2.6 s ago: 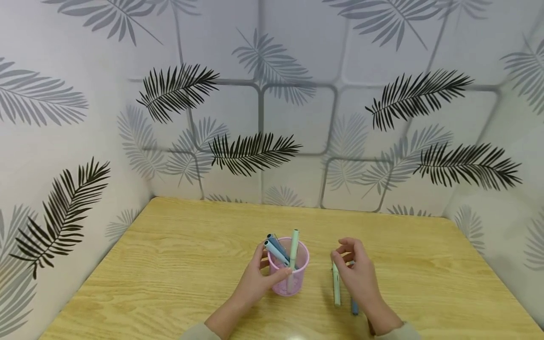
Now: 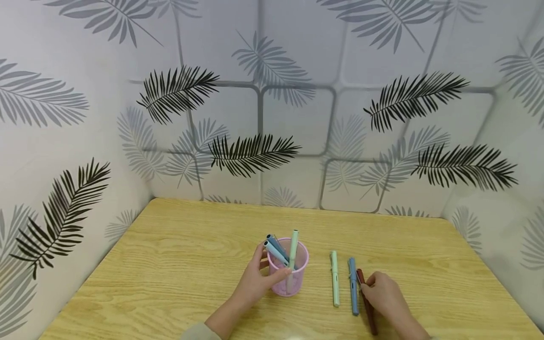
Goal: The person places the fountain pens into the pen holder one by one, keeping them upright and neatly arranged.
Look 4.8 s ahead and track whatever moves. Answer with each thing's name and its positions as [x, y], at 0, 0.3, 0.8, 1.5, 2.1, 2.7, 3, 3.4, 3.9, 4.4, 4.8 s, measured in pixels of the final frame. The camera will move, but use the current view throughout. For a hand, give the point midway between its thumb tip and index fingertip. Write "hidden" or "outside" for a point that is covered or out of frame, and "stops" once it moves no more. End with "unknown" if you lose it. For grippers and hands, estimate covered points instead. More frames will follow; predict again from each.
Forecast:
dark red fountain pen: [367, 302] [367, 302] [365, 301] [366, 301] [370, 302] [371, 304] [372, 301] [371, 294] [369, 281] [359, 269] [349, 255]
right hand: [359, 277] [359, 277] [357, 277] [356, 276] [357, 278] [358, 280] [359, 274] [360, 267] [362, 255] [355, 245] [347, 236]

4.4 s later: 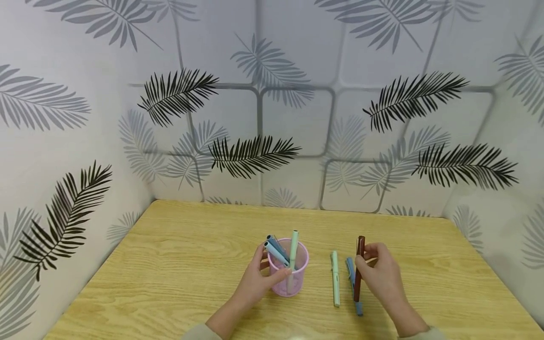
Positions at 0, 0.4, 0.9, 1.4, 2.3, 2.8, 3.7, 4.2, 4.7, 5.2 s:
dark red fountain pen: [359, 269] [349, 255] [340, 244] [327, 233] [304, 253] [276, 262] stops
right hand: [355, 246] [347, 237] [339, 228] [329, 220] [312, 230] [316, 232] [327, 240] [339, 242] [346, 245] [345, 250]

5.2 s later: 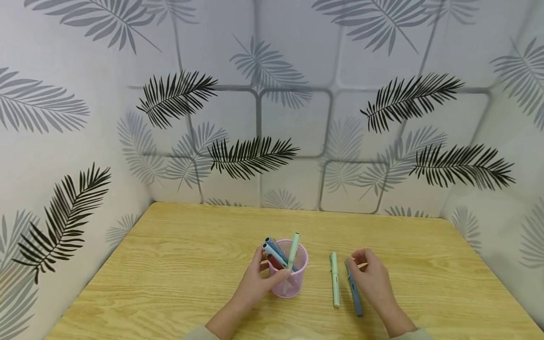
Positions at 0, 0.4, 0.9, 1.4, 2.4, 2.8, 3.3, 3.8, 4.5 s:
blue fountain pen: [354, 288] [354, 288] [354, 287] [354, 286] [355, 287] [356, 287] [359, 287] [361, 279] [353, 273]
right hand: [345, 250] [347, 253] [346, 261] [344, 265] [346, 269] [346, 267] [348, 265] [351, 259] [346, 251]

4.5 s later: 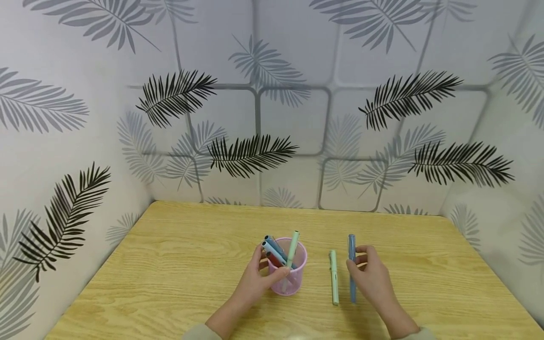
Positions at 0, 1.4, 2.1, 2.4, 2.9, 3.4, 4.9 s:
blue fountain pen: [353, 269] [325, 232] [313, 233] [308, 240] [304, 249] [287, 262] [287, 262]
right hand: [346, 247] [324, 222] [312, 222] [307, 228] [303, 239] [306, 243] [327, 253]

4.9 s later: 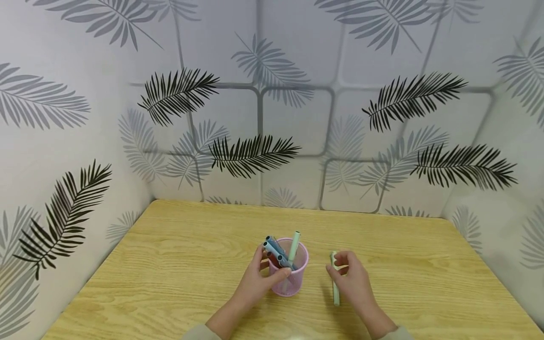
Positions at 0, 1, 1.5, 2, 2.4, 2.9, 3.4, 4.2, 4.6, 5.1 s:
mint green fountain pen: [335, 279] [335, 278] [335, 278] [336, 279] [337, 280] [339, 274] [339, 265] [336, 246] [327, 236] [317, 233]
right hand: [328, 254] [330, 266] [328, 269] [329, 269] [331, 268] [333, 261] [332, 254] [328, 237] [324, 228] [314, 226]

